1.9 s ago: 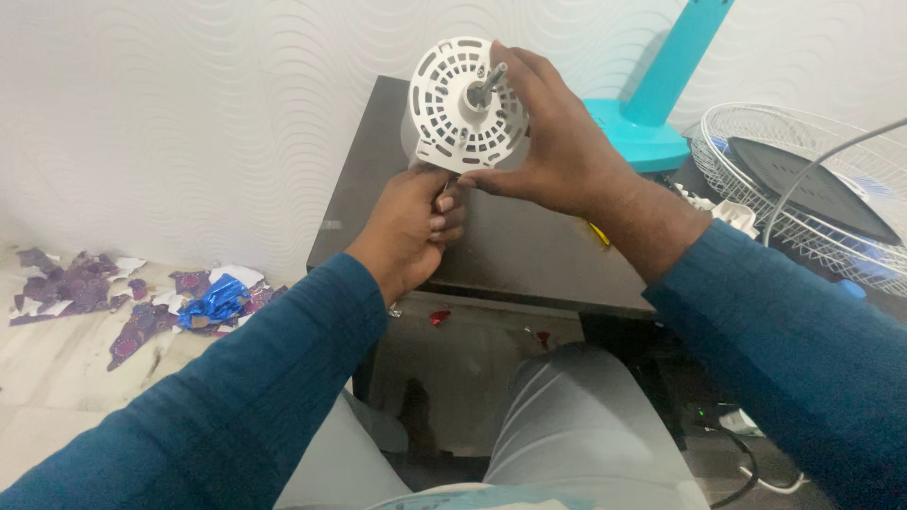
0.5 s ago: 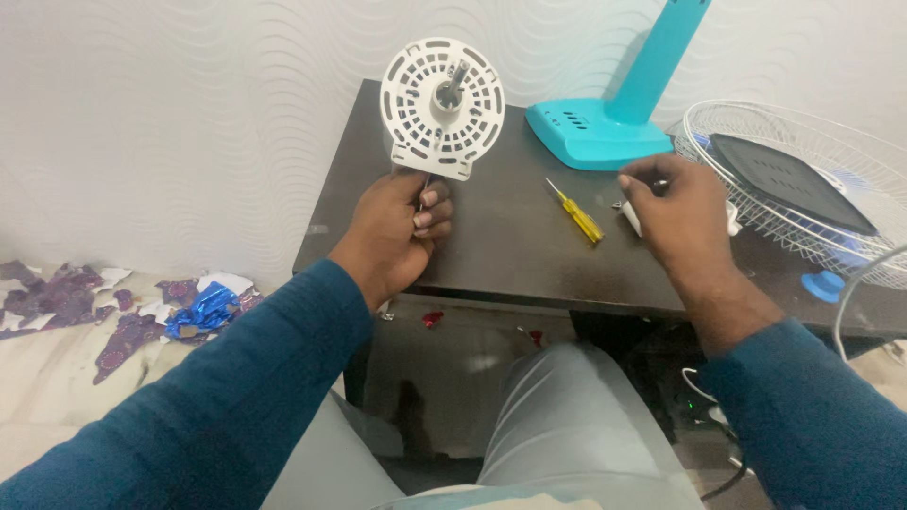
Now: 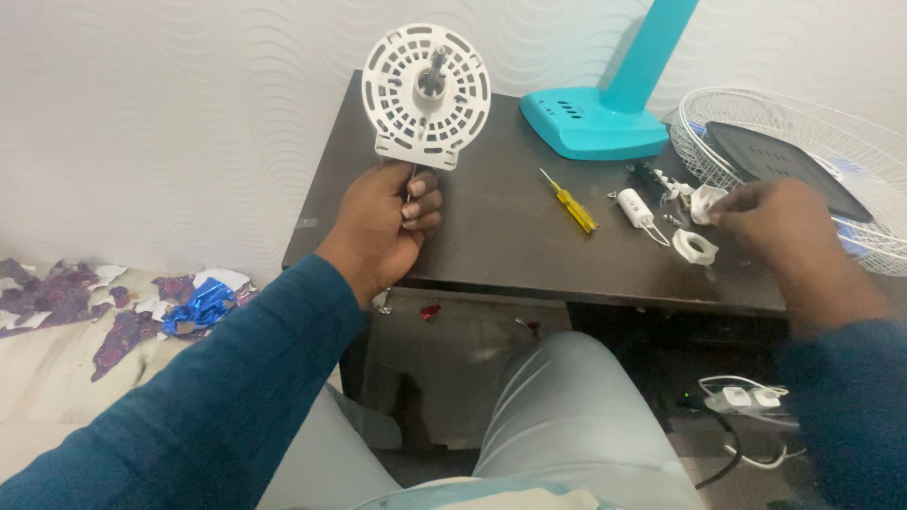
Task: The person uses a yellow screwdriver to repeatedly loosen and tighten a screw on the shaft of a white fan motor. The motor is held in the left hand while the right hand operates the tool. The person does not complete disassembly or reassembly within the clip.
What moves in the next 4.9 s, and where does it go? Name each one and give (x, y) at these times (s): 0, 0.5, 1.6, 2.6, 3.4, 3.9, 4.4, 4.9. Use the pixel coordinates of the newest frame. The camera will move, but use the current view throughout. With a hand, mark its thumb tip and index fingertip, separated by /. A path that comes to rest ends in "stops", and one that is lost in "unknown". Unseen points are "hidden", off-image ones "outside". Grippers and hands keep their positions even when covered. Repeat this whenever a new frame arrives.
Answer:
right hand: (713, 221)/(720, 213) (695, 245)/(704, 236) (693, 247)/(706, 243) (548, 136)/(551, 130) (462, 106)/(467, 99) (460, 100)/(474, 92) (469, 105)/(480, 97) (462, 107)/(476, 100)

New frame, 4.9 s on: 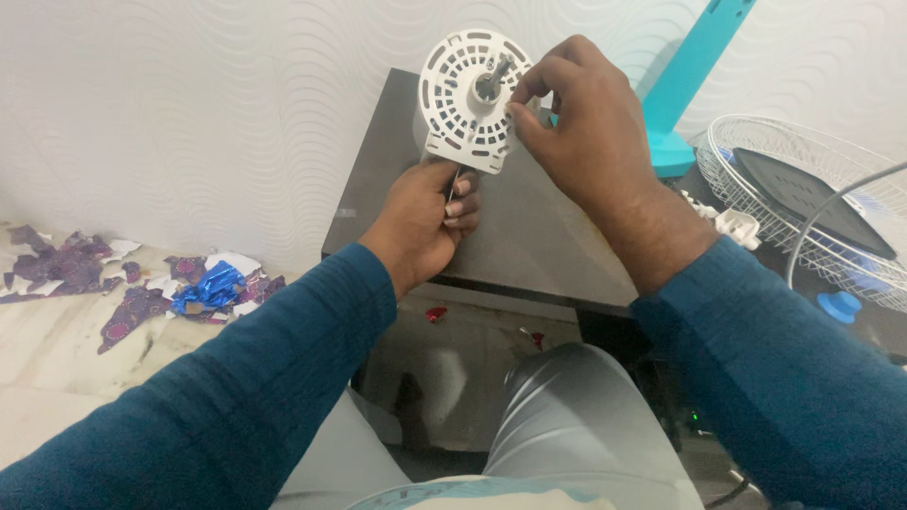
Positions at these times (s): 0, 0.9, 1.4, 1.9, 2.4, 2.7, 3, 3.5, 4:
yellow screwdriver: (597, 216) (597, 216) (596, 212) (643, 65) (582, 81) (578, 83) (578, 83) (573, 80) (572, 76)
right hand: (512, 109)/(526, 104) (596, 208)/(618, 191) (598, 227)/(614, 222) (645, 83)/(641, 68) (578, 85)/(584, 66) (577, 90)/(578, 72) (572, 87)/(580, 71) (569, 81)/(580, 67) (563, 73)/(580, 61)

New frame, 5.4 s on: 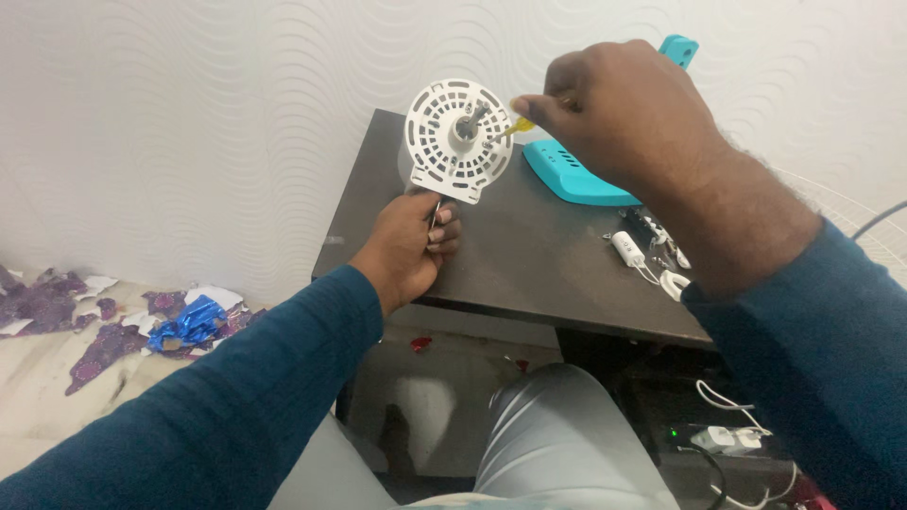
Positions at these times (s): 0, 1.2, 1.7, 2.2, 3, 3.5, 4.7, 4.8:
yellow screwdriver: (529, 122) (531, 125) (546, 121) (540, 120) (537, 136) stops
small metal screw: (489, 142) (488, 142) (494, 145) (491, 144) (501, 149) (500, 148) (505, 156) (505, 155)
right hand: (537, 112)/(564, 111) (530, 118)/(553, 104) (531, 123)/(551, 102) (538, 125)/(547, 93) (546, 128)/(570, 123) (547, 125)/(576, 129) (534, 130)/(560, 125) (534, 128)/(564, 124)

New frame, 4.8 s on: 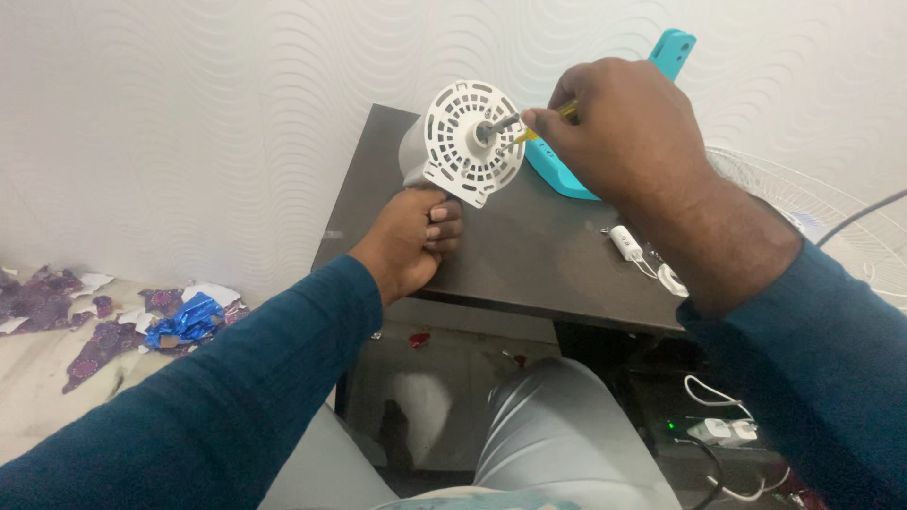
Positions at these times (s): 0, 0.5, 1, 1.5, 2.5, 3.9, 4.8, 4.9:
yellow screwdriver: (534, 132) (547, 135) (548, 136) (551, 138) (550, 133) (551, 140) stops
left hand: (448, 189)/(454, 190) (451, 191)/(447, 194) (449, 189)/(454, 191) (453, 188)/(467, 193) (447, 188)/(466, 191) (456, 189)/(475, 193) (443, 188)/(480, 181) (442, 188)/(482, 182)
right hand: (532, 119)/(562, 116) (554, 141)/(560, 128) (551, 148)/(561, 121) (548, 142)/(563, 135) (536, 144)/(556, 119) (543, 149)/(554, 132) stops

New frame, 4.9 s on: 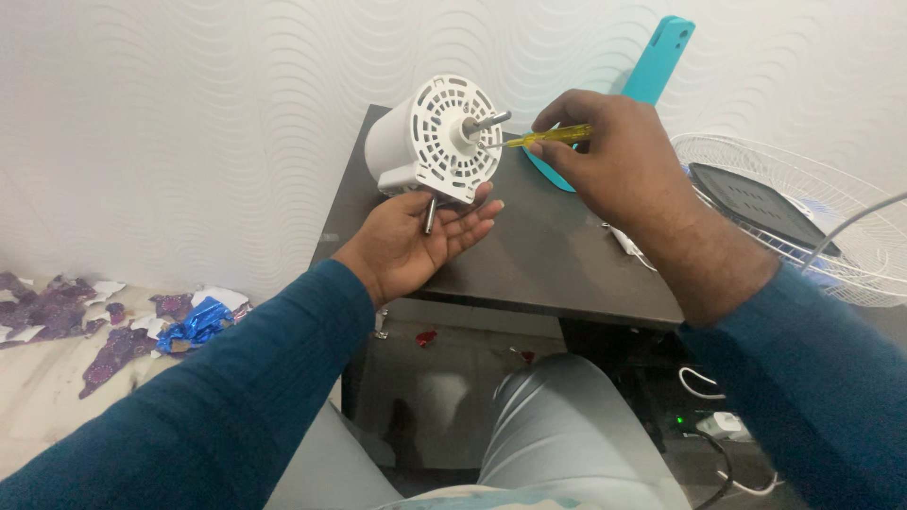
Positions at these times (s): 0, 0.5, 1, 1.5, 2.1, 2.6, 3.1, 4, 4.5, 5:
yellow screwdriver: (543, 137) (541, 134) (539, 143) (538, 140) (535, 139) (529, 139) (514, 148) (519, 145) (521, 141) (503, 149)
right hand: (534, 148)/(543, 130) (532, 144)/(544, 127) (529, 151)/(540, 133) (527, 149)/(538, 130) (526, 150)/(536, 133) (523, 145)/(532, 133) (520, 141)/(534, 138) (522, 151)/(532, 142) (512, 149)/(526, 134) (511, 146)/(531, 142)

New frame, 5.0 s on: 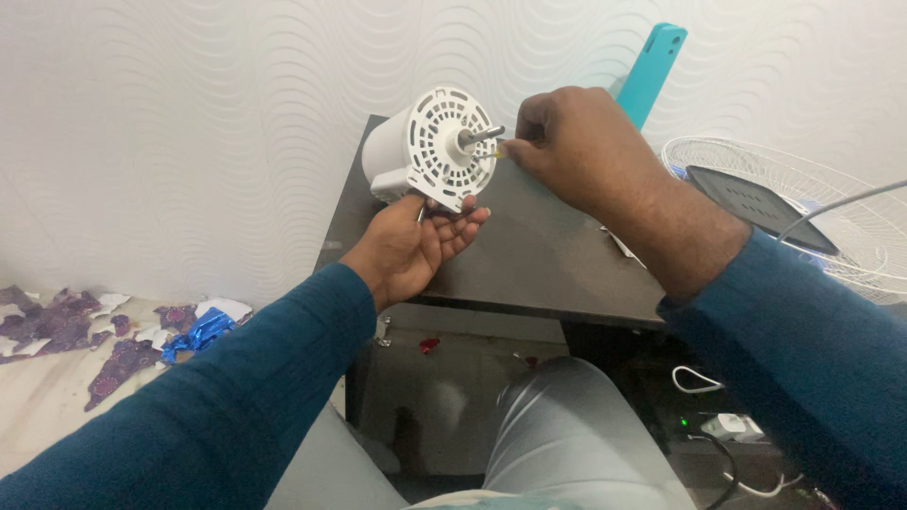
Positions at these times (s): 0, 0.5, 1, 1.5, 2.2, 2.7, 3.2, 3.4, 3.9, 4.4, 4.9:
white fan motor: (432, 149) (434, 152) (427, 156) (428, 148) (424, 152) (440, 171) (445, 178) stops
yellow screwdriver: (502, 154) (516, 155) (508, 164) (518, 150) (515, 165) (532, 216) (520, 234) stops
left hand: (425, 190)/(462, 190) (425, 193)/(462, 199) (428, 190)/(463, 199) (422, 189)/(459, 194) (437, 195)/(441, 210) (448, 206)/(462, 223) (453, 207)/(463, 230) (455, 207)/(463, 230) (439, 214)/(446, 233) (444, 217)/(436, 229) (446, 221)/(431, 228)
right hand: (509, 151)/(529, 148) (511, 164)/(523, 147) (513, 168)/(530, 168) (510, 161)/(521, 146) (516, 170)/(532, 164) (522, 227)/(543, 222) (518, 243)/(537, 243) (516, 242)/(535, 244) stops

